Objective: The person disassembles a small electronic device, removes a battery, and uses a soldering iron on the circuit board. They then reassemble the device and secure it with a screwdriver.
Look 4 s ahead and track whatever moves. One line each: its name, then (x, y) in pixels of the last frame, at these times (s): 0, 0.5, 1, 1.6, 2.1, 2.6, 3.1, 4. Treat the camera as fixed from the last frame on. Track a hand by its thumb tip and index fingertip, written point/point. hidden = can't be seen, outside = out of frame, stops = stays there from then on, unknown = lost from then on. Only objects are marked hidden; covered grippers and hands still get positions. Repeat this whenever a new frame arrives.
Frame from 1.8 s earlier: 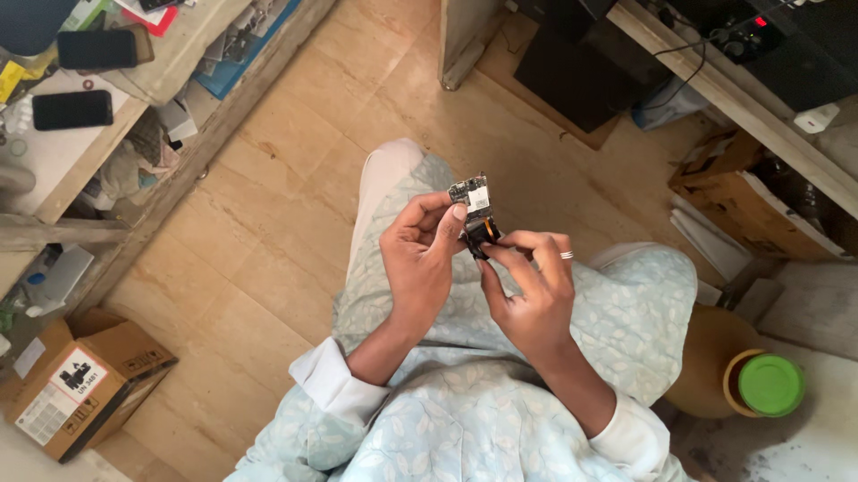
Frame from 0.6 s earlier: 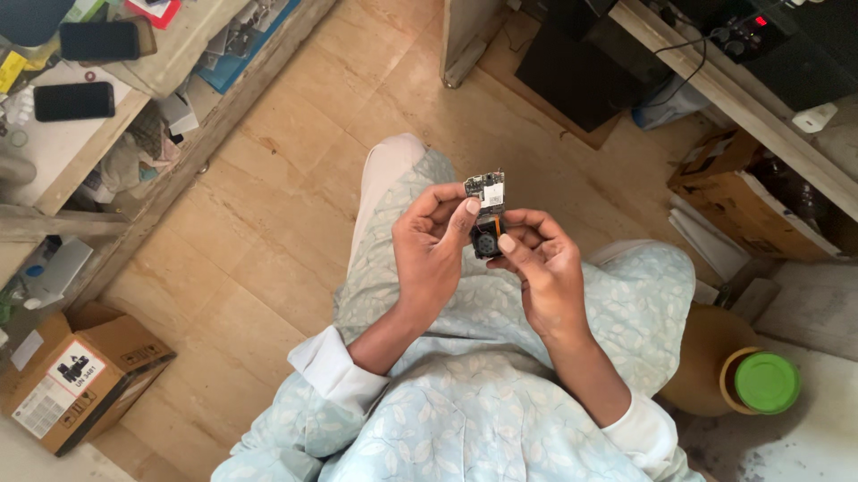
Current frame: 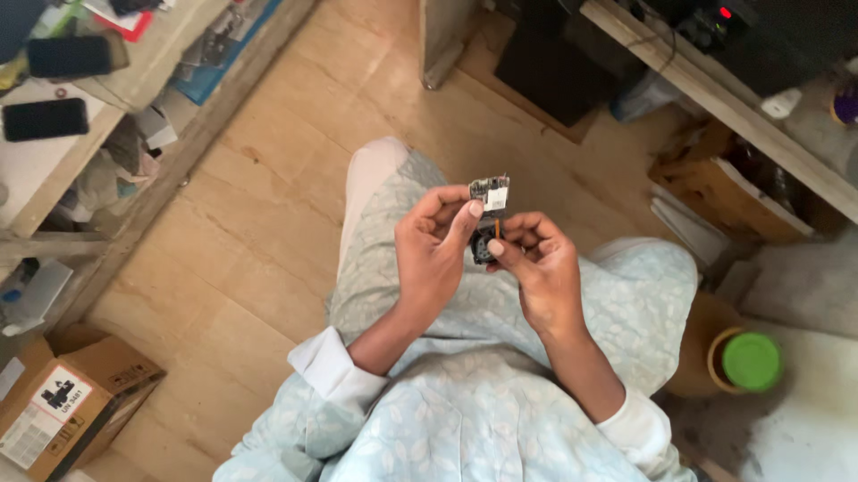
small phone circuit board with screen and speaker: (487, 218) (498, 227) (544, 295) (560, 289) (527, 207) (548, 237) (552, 257) (575, 278)
left hand: (475, 206)/(476, 199) (485, 212)/(489, 206) (534, 275)/(538, 267) (547, 284)/(549, 273) (520, 208)/(517, 194) (553, 225)/(551, 219) (562, 226)/(584, 236) (592, 265)/(607, 286)
right hand: (495, 244)/(504, 226) (510, 254)/(520, 239) (596, 308)/(606, 289) (577, 286)/(584, 281) (548, 204)/(554, 197) (592, 212)/(585, 202) (637, 215)/(623, 193) (660, 269)/(676, 239)

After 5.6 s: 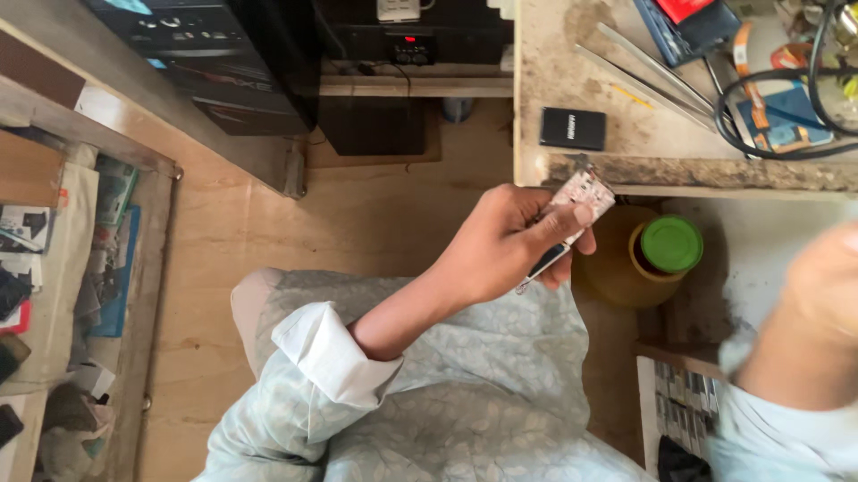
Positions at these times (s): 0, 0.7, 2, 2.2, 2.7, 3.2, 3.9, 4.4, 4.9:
small phone circuit board with screen and speaker: (566, 225) (607, 196) (621, 184) stops
yellow and blue soldering iron: hidden (808, 205) (776, 206) (770, 210) (772, 196) (772, 203) (773, 194) (788, 160) (781, 168)
left hand: (584, 208)/(578, 250) (621, 170)/(634, 215) (639, 158)/(639, 212) (638, 159)/(641, 208) (638, 159)/(638, 209) (641, 158)/(643, 206) stops

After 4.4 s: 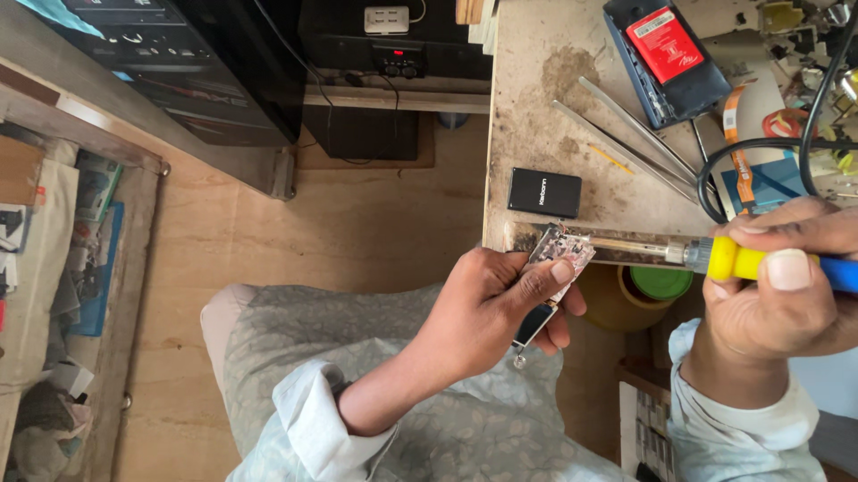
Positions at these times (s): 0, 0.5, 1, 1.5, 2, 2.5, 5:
small phone circuit board with screen and speaker: (551, 283) (550, 285) (551, 284) (550, 284) (550, 284) (551, 283) (210, 444)
yellow and blue soldering iron: (729, 260) (721, 269) (724, 271) (726, 278) (715, 288) (712, 290) hidden
left hand: (569, 263)/(574, 302) (566, 263)/(572, 305) (567, 264)/(570, 309) (567, 263)/(570, 311) (567, 262)/(571, 307) (568, 261)/(573, 305) (210, 427)/(245, 444)
right hand: (794, 259)/(755, 241) (780, 272)/(746, 250) (785, 278)/(753, 254) (780, 296)/(759, 263) (763, 295)/(747, 263) (762, 289)/(746, 265) unknown

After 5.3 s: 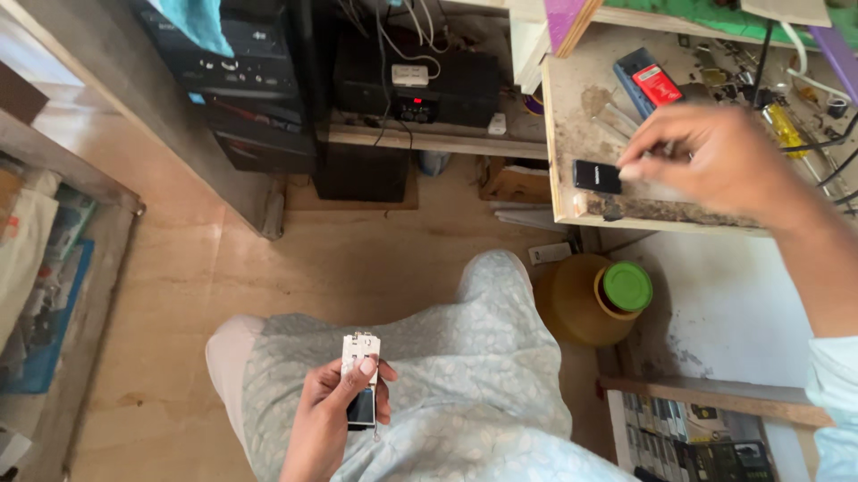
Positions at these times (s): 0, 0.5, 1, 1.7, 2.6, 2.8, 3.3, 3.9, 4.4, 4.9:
small phone circuit board with screen and speaker: (361, 379) (429, 342) (452, 319) (422, 316) (268, 246) (161, 122) outside hidden hidden hidden
black phone battery: (597, 177) (597, 177) (587, 154) (605, 151) hidden hidden hidden hidden hidden hidden
left hand: (367, 360)/(388, 382) (441, 325)/(452, 348) (462, 301)/(474, 327) (432, 300)/(447, 326) (265, 225)/(303, 244) (155, 97)/(201, 109) outside unknown
right hand: (629, 168)/(625, 154) (630, 177)/(622, 165) (627, 180)/(616, 172) (700, 142)/(698, 128) (318, 250)/(308, 234) (178, 92)/(177, 70) outside unknown

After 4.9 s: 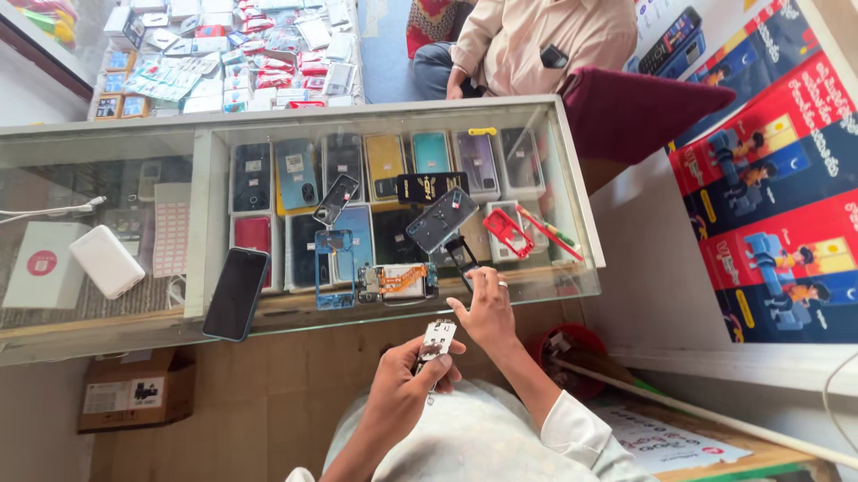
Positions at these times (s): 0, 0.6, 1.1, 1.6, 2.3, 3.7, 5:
small phone circuit board with screen and speaker: (433, 351) (463, 278) (526, 263) (581, 252) (545, 263) (554, 238) (589, 241)
black phone front housing with keypad: (463, 260) (463, 260) (463, 260) (463, 260) (463, 260) (463, 260) (485, 254)
left hand: (446, 357)/(459, 354) (466, 292)/(477, 286) (539, 272)/(545, 269) (592, 263)/(589, 247) (540, 265)/(545, 249) (491, 263)/(484, 248) (496, 222)/(491, 221)
right hand: (446, 297)/(466, 267) (483, 256)/(484, 248) (536, 253)/(531, 255) (588, 248)/(591, 244) (562, 225)/(539, 242) (554, 233)/(549, 205) (588, 242)/(587, 208)

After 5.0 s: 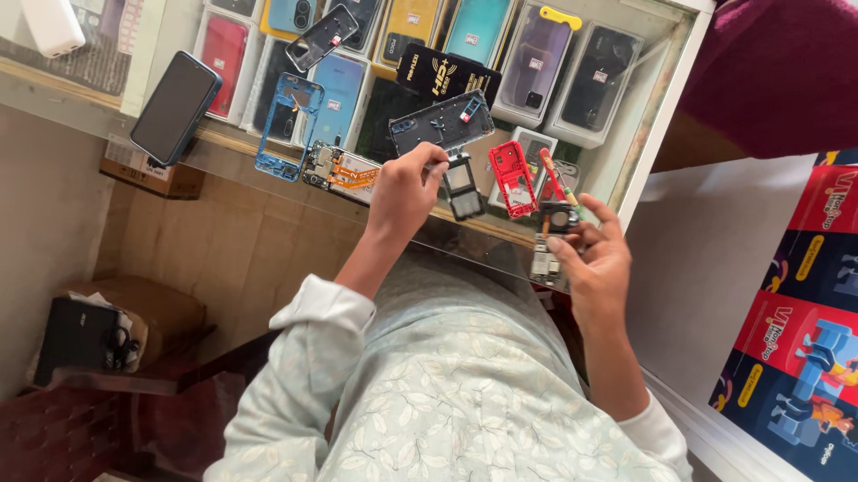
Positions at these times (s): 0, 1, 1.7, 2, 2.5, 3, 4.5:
small phone circuit board with screen and speaker: (554, 241) (570, 286) (547, 294) (571, 287) (622, 308) (486, 290) (482, 280)
black phone front housing with keypad: (461, 186) (462, 297) (467, 316) (479, 315) (478, 338) (472, 274) (480, 281)
left hand: (447, 162)/(442, 157) (457, 245)/(471, 244) (466, 288)/(486, 276) (462, 276)/(503, 284) (419, 297)/(513, 282) (438, 251)/(496, 240) (435, 243)/(500, 227)
right hand: (549, 242)/(581, 198) (572, 288)/(613, 225) (545, 296)/(585, 235) (572, 287)/(614, 230) (613, 309)/(673, 256) (488, 294)/(519, 234) (546, 258)/(561, 223)

